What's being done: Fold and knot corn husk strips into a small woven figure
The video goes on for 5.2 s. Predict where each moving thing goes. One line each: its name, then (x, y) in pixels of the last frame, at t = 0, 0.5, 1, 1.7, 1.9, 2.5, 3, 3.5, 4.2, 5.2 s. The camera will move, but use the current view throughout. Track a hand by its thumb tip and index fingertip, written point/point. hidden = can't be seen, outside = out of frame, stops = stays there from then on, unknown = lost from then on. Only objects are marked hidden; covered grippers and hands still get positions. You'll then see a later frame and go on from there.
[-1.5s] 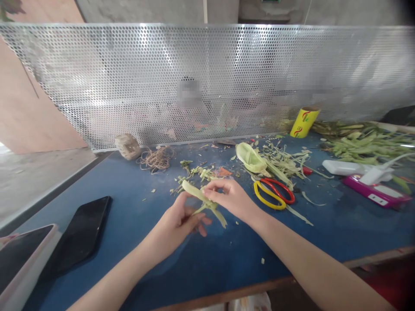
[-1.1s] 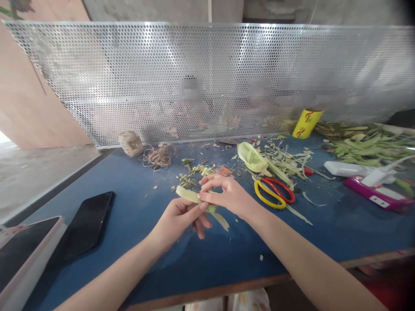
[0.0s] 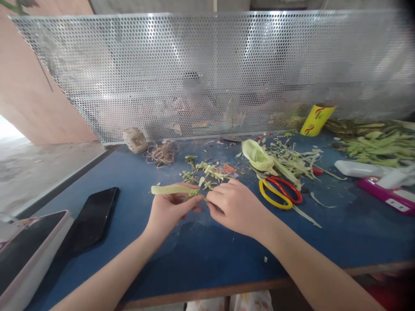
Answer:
knotted pale green corn husk strips: (194, 193) (191, 187) (193, 193) (198, 197) (201, 198) (207, 199) (205, 199) (207, 201) (201, 200) (204, 200)
left hand: (205, 198)/(197, 190) (193, 187)/(190, 184) (192, 185)/(187, 188) (196, 192)/(194, 199) (197, 189)/(197, 204) (208, 211)/(198, 195) (210, 207)/(207, 197) (215, 210)/(210, 208) (201, 196)/(198, 201) (205, 210)/(199, 201)
right hand: (211, 203)/(213, 209) (215, 199)/(213, 204) (199, 215)/(197, 185) (202, 201)/(201, 203) (203, 199)/(204, 204) (205, 200)/(210, 200) (208, 190)/(206, 191) (207, 195)/(207, 196) (201, 201)/(204, 200) (204, 202)/(209, 202)

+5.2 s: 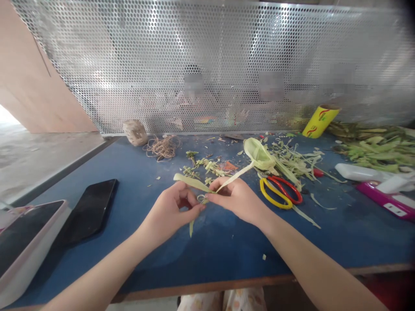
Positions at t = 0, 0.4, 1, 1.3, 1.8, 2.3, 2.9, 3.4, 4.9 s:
knotted pale green corn husk strips: (205, 196) (209, 189) (205, 197) (199, 195) (199, 196) (201, 186) (204, 188) (200, 196) (206, 191)
left hand: (206, 206)/(200, 197) (203, 202)/(200, 191) (211, 203)/(209, 203) (208, 201)/(201, 193) (205, 201)/(197, 198) (197, 187)/(206, 187) (201, 188)/(205, 186) (206, 199)/(199, 200) (204, 193)/(207, 186)
right hand: (206, 198)/(210, 198) (213, 183)/(207, 184) (208, 193)/(208, 197) (208, 204)/(207, 191) (218, 202)/(219, 210) (206, 197)/(199, 186) (213, 191)/(211, 202) (215, 198)/(213, 210) (211, 186)/(208, 190)

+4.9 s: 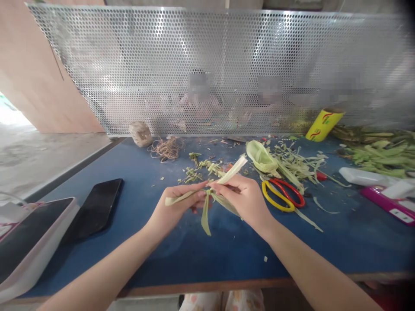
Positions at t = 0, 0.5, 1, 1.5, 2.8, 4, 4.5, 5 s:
knotted pale green corn husk strips: (209, 191) (208, 192) (209, 193) (209, 194) (205, 192) (208, 195) (210, 200) (210, 201)
left hand: (207, 193)/(210, 186) (207, 191)/(201, 196) (214, 204)/(202, 191) (215, 206)/(206, 189) (208, 196)/(209, 190) (212, 202)/(210, 200) (214, 201)/(213, 205) (210, 202)/(210, 208)
right hand: (214, 187)/(211, 191) (211, 196)/(205, 193) (209, 196)/(210, 198) (207, 197)/(207, 197) (213, 189)/(207, 187) (210, 196)/(208, 196) (210, 203)/(216, 199) (209, 207)/(214, 203)

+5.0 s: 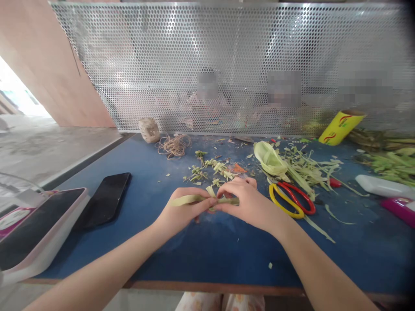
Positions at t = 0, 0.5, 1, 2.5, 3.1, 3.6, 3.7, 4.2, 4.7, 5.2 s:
knotted pale green corn husk strips: (215, 200) (212, 194) (212, 194) (203, 203) (218, 208) stops
left hand: (216, 201)/(215, 208) (210, 195)/(210, 200) (215, 197)/(215, 201) (224, 217)/(227, 214) (223, 218)/(229, 216) (223, 217)/(229, 214) (222, 218)/(230, 215) (221, 216)/(229, 213) (221, 215)/(228, 214) (223, 218)/(229, 218)
right hand: (214, 207)/(219, 203) (222, 198)/(222, 200) (219, 194)/(217, 192) (209, 199)/(190, 200) (224, 211)/(216, 215) (224, 208)/(221, 212) (223, 205)/(221, 211) (227, 206)/(223, 215) (225, 214)/(220, 216) (223, 213)/(225, 216)

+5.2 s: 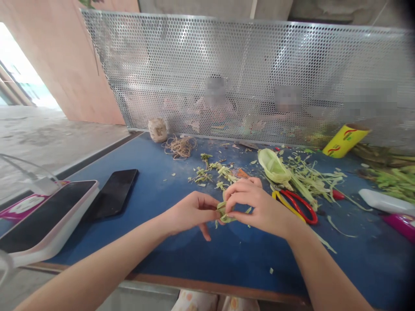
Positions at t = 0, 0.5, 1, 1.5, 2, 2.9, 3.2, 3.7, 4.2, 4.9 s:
knotted pale green corn husk strips: (223, 210) (222, 210) (220, 209) (221, 199) (221, 201) (227, 192) (220, 193) (217, 201) (216, 200) (216, 194)
left hand: (227, 219)/(233, 220) (227, 220)/(225, 217) (225, 219)/(222, 217) (223, 211)/(222, 203) (222, 212)/(213, 185) (214, 198)/(220, 194) (222, 196)/(216, 189) (227, 206)/(223, 206) (216, 185)/(224, 191) (210, 176)/(208, 166)
right hand: (227, 214)/(230, 217) (231, 214)/(231, 224) (234, 214)/(228, 226) (227, 210)/(229, 171) (216, 217)/(218, 211) (223, 201)/(222, 192) (222, 199)/(216, 199) (220, 196)/(219, 197) (223, 193)/(215, 182) (213, 196)/(216, 198)

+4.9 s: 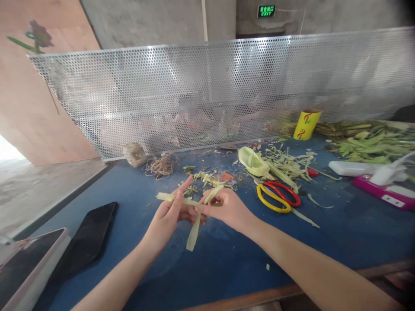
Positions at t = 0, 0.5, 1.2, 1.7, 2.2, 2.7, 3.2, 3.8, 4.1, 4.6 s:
knotted pale green corn husk strips: (199, 206) (192, 205) (198, 207) (199, 207) (199, 208) (199, 207) (203, 205) (204, 201) (199, 195) (193, 212)
left hand: (187, 190)/(189, 179) (199, 204)/(197, 203) (193, 194)/(200, 186) (205, 204)/(207, 204) (199, 202)/(205, 214) (194, 197)/(203, 194) (206, 218)/(191, 183) (206, 217)/(197, 190) (200, 212)/(197, 202) (206, 215)/(196, 214)
right hand: (196, 209)/(200, 211) (200, 208)/(204, 211) (199, 218)/(196, 208) (203, 199)/(201, 206) (205, 194)/(205, 199) (200, 211)/(200, 209) (200, 212)/(201, 205) (202, 204)/(205, 206) (207, 196)/(205, 197) (205, 210)/(206, 215)

